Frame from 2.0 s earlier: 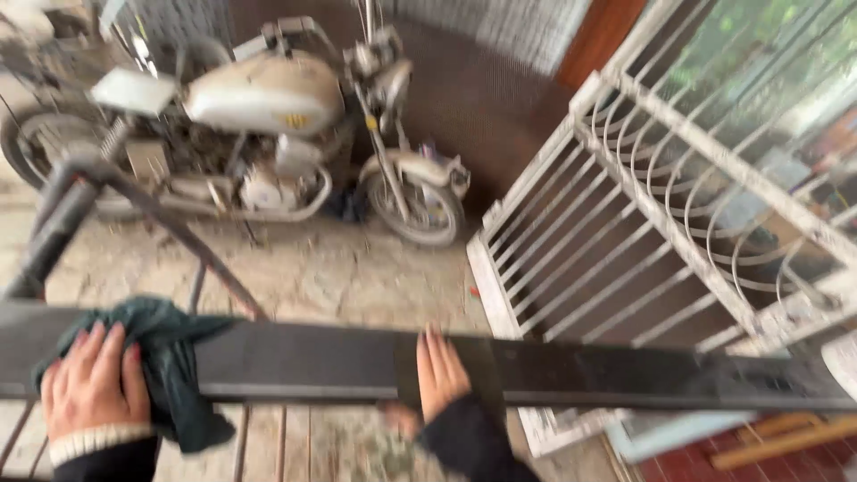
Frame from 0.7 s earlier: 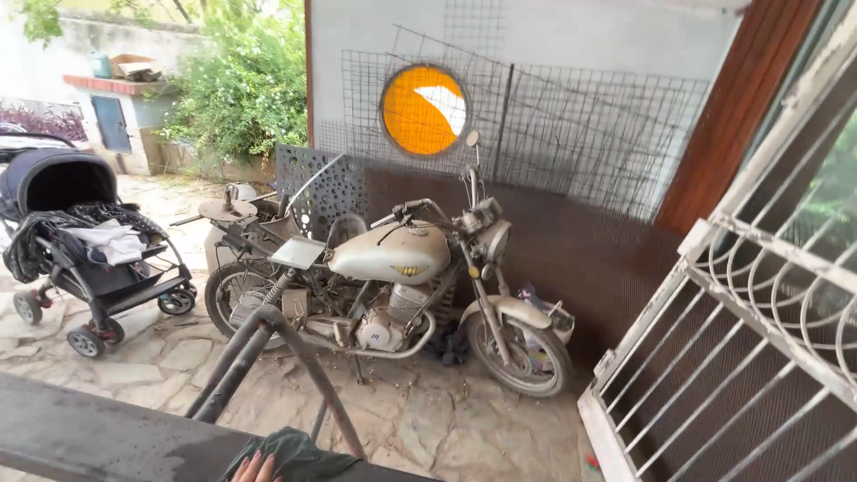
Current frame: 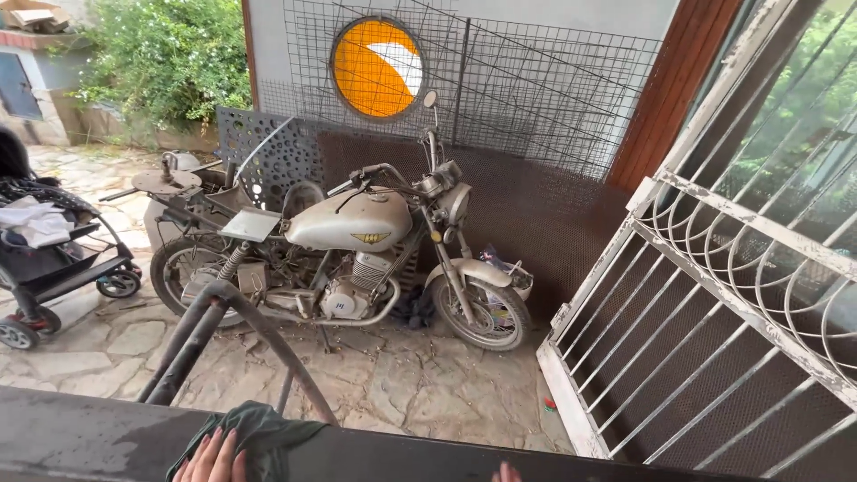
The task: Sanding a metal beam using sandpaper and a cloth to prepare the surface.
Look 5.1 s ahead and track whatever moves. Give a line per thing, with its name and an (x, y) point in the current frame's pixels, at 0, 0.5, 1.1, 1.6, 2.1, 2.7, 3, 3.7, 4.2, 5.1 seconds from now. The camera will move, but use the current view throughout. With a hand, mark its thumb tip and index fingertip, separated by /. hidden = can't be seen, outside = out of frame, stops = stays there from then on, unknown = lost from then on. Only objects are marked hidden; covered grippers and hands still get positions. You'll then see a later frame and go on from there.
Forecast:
dark sandpaper sheet: (545, 466) outside (498, 474) outside outside (568, 468) outside outside outside outside
right hand: (497, 431)/(503, 418) outside/(544, 456) outside/(480, 435) outside/(471, 455) outside/(535, 468) (494, 469)/(539, 423) outside/(534, 445) outside/(456, 470) outside/(481, 452) outside/(539, 457)

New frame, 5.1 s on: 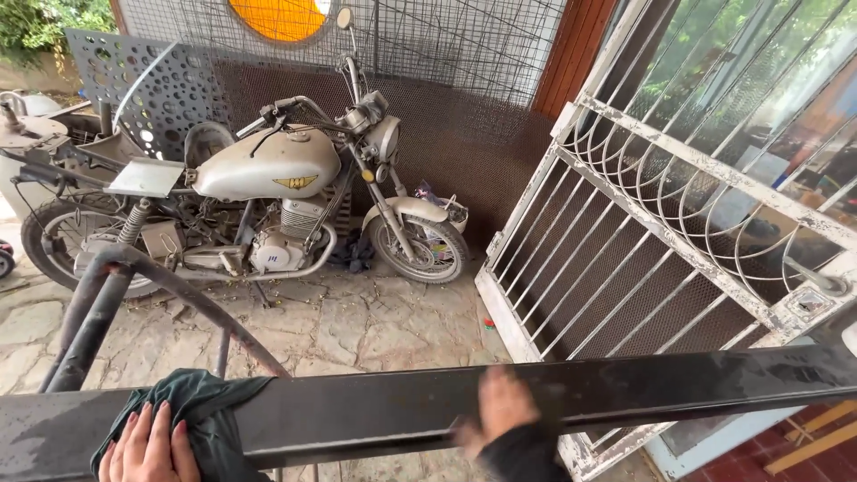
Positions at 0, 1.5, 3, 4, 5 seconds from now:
dark sandpaper sheet: (516, 404) (476, 384) (469, 377) (459, 413) (453, 392)
right hand: (453, 424)/(487, 365) (395, 424)/(445, 358) (405, 395)/(440, 345) (402, 453)/(432, 375) (376, 431)/(416, 359)

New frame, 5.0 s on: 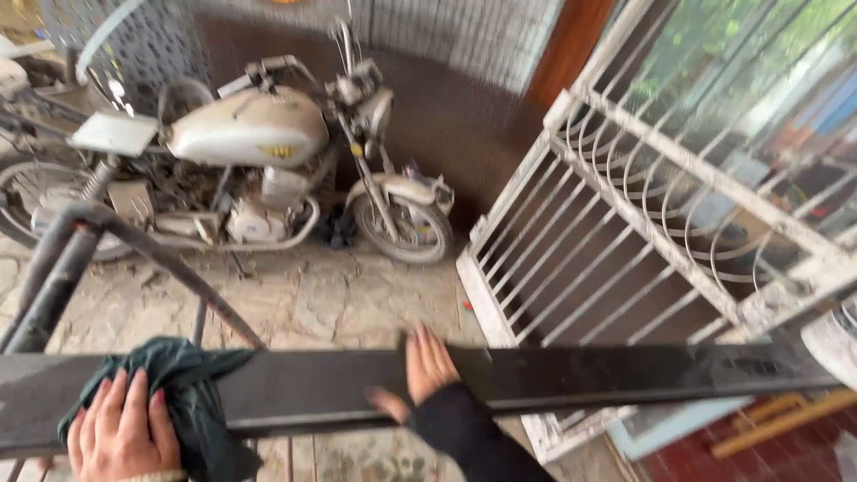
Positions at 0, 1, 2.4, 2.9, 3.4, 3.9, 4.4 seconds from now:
dark sandpaper sheet: (442, 371) (417, 403) (435, 360) (378, 365) (356, 401) (424, 398) (473, 377)
right hand: (363, 405)/(405, 337) (352, 448)/(391, 362) (359, 383)/(405, 334) (308, 403)/(359, 333) (287, 447)/(332, 368) (376, 409)/(408, 360) (399, 376)/(450, 341)

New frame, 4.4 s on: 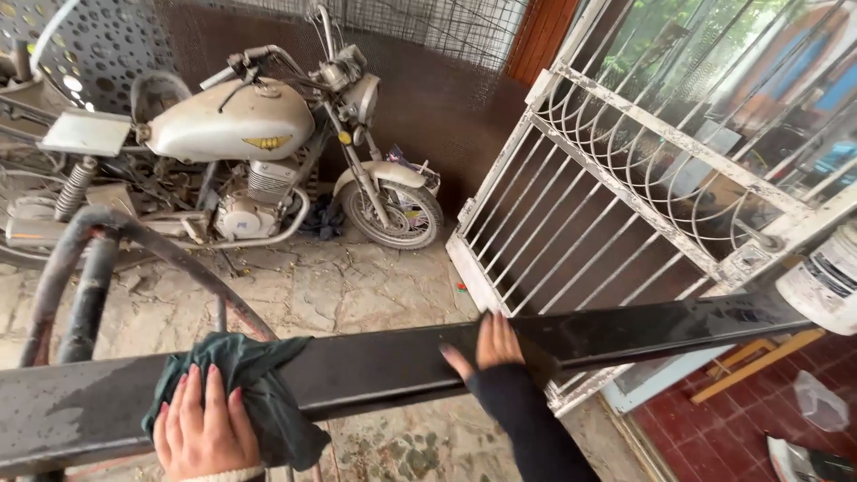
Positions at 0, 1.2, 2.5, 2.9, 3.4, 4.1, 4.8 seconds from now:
dark sandpaper sheet: (509, 347) (505, 352) (498, 334) (486, 349) (458, 341) (443, 367) (450, 346)
right hand: (440, 353)/(483, 317) (449, 391)/(474, 321) (451, 383)/(462, 317) (465, 351)/(457, 329) (440, 348)/(431, 330) (418, 382)/(416, 345) (399, 408)/(440, 323)

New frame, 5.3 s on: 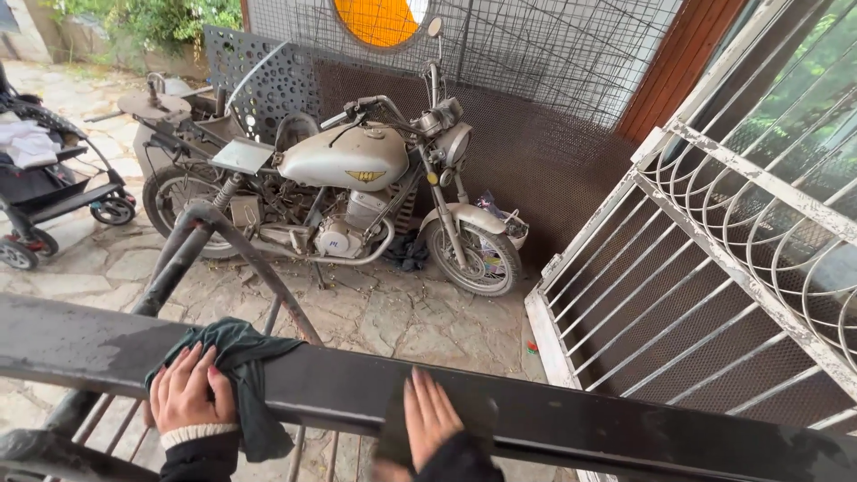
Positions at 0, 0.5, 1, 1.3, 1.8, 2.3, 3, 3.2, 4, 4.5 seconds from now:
dark sandpaper sheet: (437, 416) (460, 428) (526, 408) (499, 427) (527, 405) (452, 393) (429, 390) (382, 421) (352, 410) (409, 385)
right hand: (410, 430)/(415, 378) (402, 461)/(433, 388) (451, 428)/(496, 369) (446, 469)/(480, 387) (454, 419)/(494, 371) (391, 426)/(434, 360) (355, 417)/(406, 351) (358, 404)/(359, 380) (281, 456)/(332, 368) (338, 412)/(386, 347)

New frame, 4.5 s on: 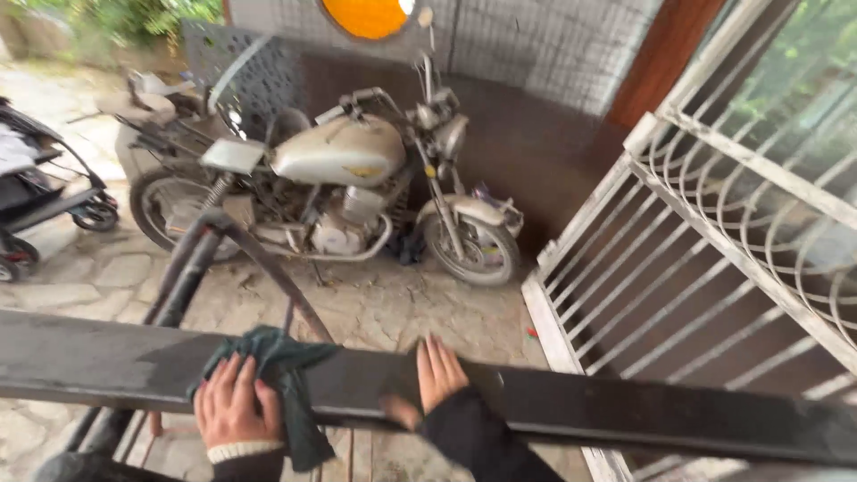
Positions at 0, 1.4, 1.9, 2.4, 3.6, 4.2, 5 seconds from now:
dark sandpaper sheet: (445, 379) (444, 425) (451, 409) (459, 386) (484, 372) (501, 419) (533, 415)
right hand: (378, 410)/(417, 343) (399, 471)/(418, 386) (395, 457)/(418, 371) (387, 415)/(426, 348) (422, 401)/(463, 344) (447, 467)/(475, 381) (468, 447)/(498, 378)

